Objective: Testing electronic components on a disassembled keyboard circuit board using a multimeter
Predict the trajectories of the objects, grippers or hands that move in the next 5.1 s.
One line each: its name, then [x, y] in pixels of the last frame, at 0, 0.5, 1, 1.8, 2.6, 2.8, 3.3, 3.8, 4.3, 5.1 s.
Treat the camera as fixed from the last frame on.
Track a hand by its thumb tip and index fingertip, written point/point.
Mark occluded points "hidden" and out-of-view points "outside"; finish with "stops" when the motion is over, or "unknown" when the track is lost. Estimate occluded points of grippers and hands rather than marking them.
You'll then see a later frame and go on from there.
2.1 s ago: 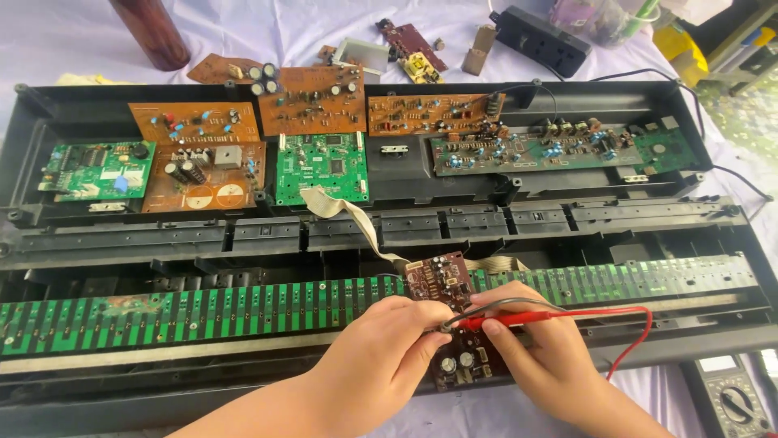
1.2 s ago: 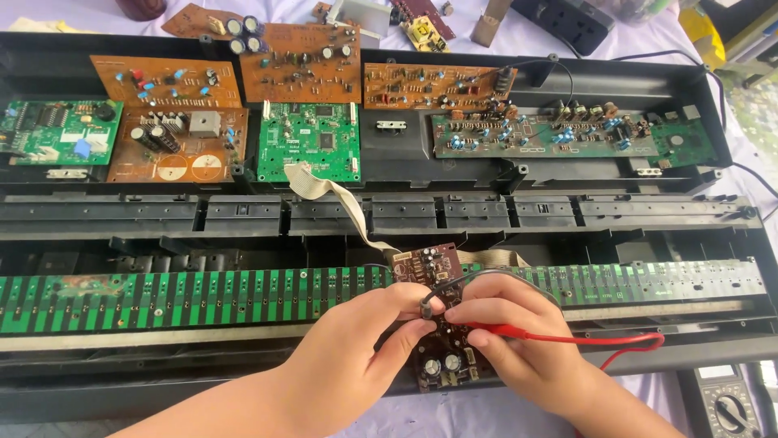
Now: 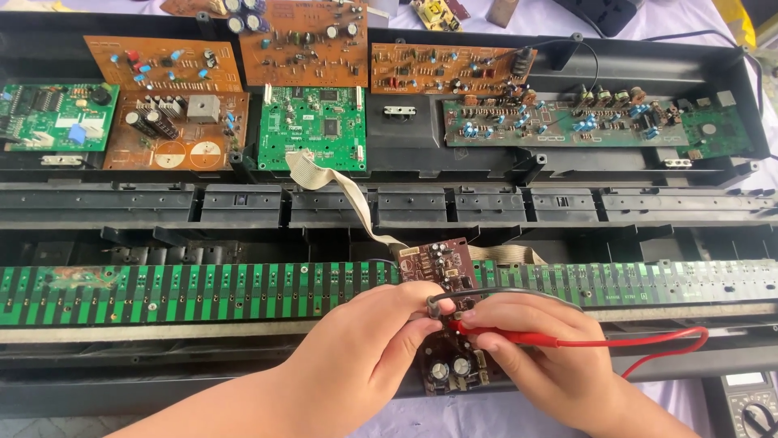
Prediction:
red multimeter probe: [511, 336] [513, 332] [519, 341] [523, 344] [524, 346] [530, 352] [526, 349] [528, 350] hidden hidden
black multimeter probe: [434, 307] [435, 307] [437, 319] [440, 324] [442, 335] [439, 333] [436, 330] [430, 331] [427, 316] [431, 326]
maroon circuit board: [446, 314] [449, 314] [449, 308] [442, 302] [445, 306] [444, 307] [444, 308] [446, 304] [443, 297] [442, 299]
left hand: [428, 329]/[440, 297] [431, 328]/[443, 296] [427, 326]/[447, 309] [427, 328]/[441, 306] [425, 332]/[441, 312] [422, 328]/[441, 312] [420, 325]/[437, 310] [416, 318]/[440, 305] [434, 305]/[442, 316] [429, 328]/[421, 330]
right hand: [484, 337]/[473, 320] [485, 334]/[474, 315] [491, 345]/[481, 324] [483, 339]/[469, 320] [479, 337]/[471, 318] [480, 336]/[471, 322] [478, 339]/[467, 318] [481, 339]/[459, 321] [500, 353]/[466, 313] [499, 344]/[466, 324]

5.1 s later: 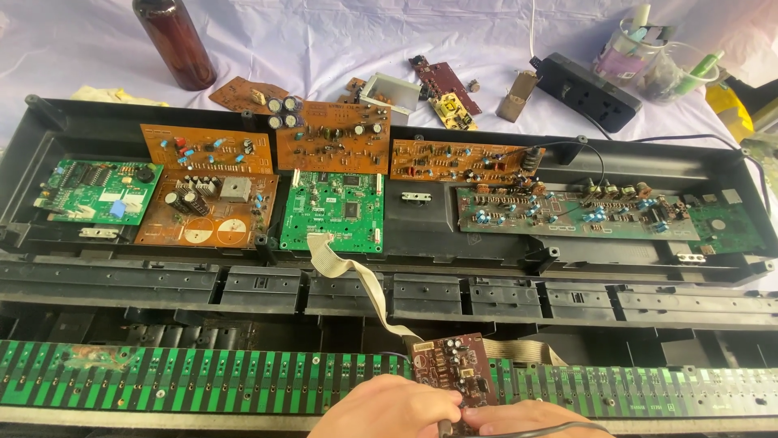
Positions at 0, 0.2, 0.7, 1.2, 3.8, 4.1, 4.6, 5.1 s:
red multimeter probe: hidden hidden hidden hidden hidden [483, 404] [478, 406] outside
black multimeter probe: [445, 428] [445, 427] [446, 431] hidden hidden hidden hidden outside
left hand: [443, 431]/[433, 432] [436, 427]/[434, 429] outside/[462, 425] outside/[460, 433] [463, 430]/[466, 425] [460, 430]/[451, 428] [427, 426]/[445, 417] outside/[452, 428]

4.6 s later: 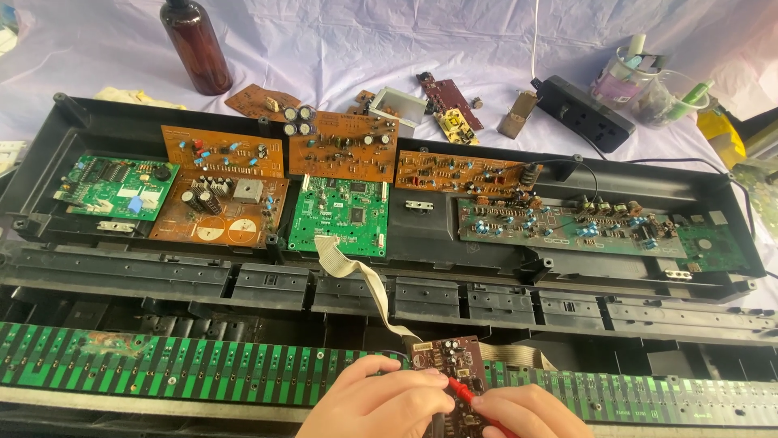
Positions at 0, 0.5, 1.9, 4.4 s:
red multimeter probe: [477, 404] outside outside hidden
left hand: [429, 418]/[447, 410] [450, 434]/[453, 420] outside outside
right hand: [483, 414]/[468, 400] outside outside outside

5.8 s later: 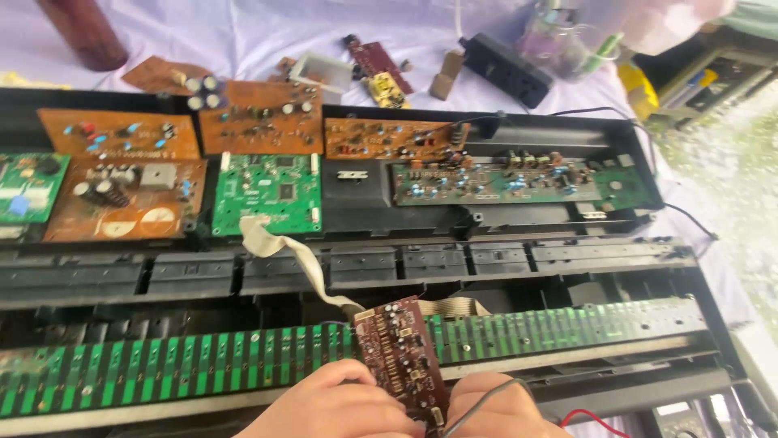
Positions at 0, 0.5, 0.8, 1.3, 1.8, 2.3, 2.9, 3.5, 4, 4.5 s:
black multimeter probe: hidden hidden hidden hidden hidden hidden outside [398, 436] hidden hidden
left hand: outside outside [400, 437]/[417, 433] [411, 411]/outside [401, 414]/outside outside outside outside [399, 412]/[413, 414] [372, 408]/[394, 396]
right hand: outside outside outside outside [431, 429]/outside outside outside outside unknown

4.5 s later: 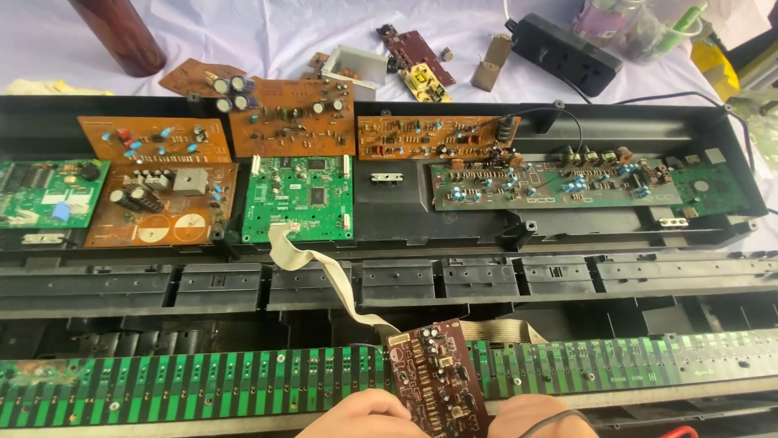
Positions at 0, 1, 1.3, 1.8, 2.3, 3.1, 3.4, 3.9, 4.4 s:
red multimeter probe: hidden hidden hidden outside [499, 422] [491, 410] [474, 430] [500, 429] [503, 430]
black multimeter probe: hidden hidden hidden outside outside [412, 420] outside [393, 422] [397, 437]
maroon circuit board: [440, 389] [441, 396] [440, 395] [441, 401] [441, 402] [440, 409] stops
left hand: outside/[432, 435] outside outside outside/[437, 434] [404, 414]/[421, 408] [398, 402]/[422, 389] [391, 406]/[421, 391] [383, 396]/[406, 384] [389, 404]/[412, 398]
right hand: outside [521, 423]/outside outside outside [480, 412]/[464, 388] [480, 409]/[465, 384] [454, 420]/[441, 387] [487, 425]/[470, 390] [486, 431]/[466, 394]

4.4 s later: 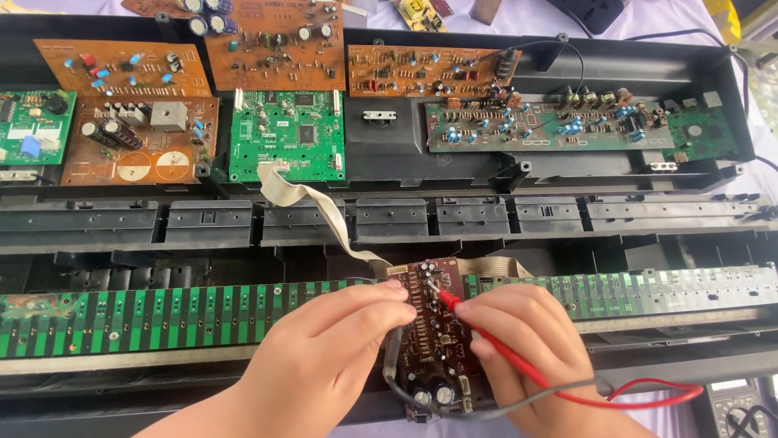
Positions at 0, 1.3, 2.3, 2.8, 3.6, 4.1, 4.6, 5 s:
red multimeter probe: [492, 342] [489, 336] [499, 358] [485, 342] [487, 345] [476, 324] [437, 310] [435, 310]
black multimeter probe: [393, 350] [395, 354] [396, 367] hidden hidden hidden hidden hidden
left hand: [384, 323]/[407, 316] [391, 330]/[418, 320] [393, 334]/[418, 321] [399, 348]/[417, 333] [424, 336]/[422, 323] [431, 343]/[429, 311] [428, 331]/[430, 305] [429, 316]/[427, 299]
right hand: [476, 342]/[458, 313] [475, 330]/[460, 304] [479, 356]/[459, 323] [485, 350]/[468, 331] [469, 344]/[459, 319] [471, 313]/[457, 325] [462, 312]/[447, 317] [441, 320]/[427, 321]

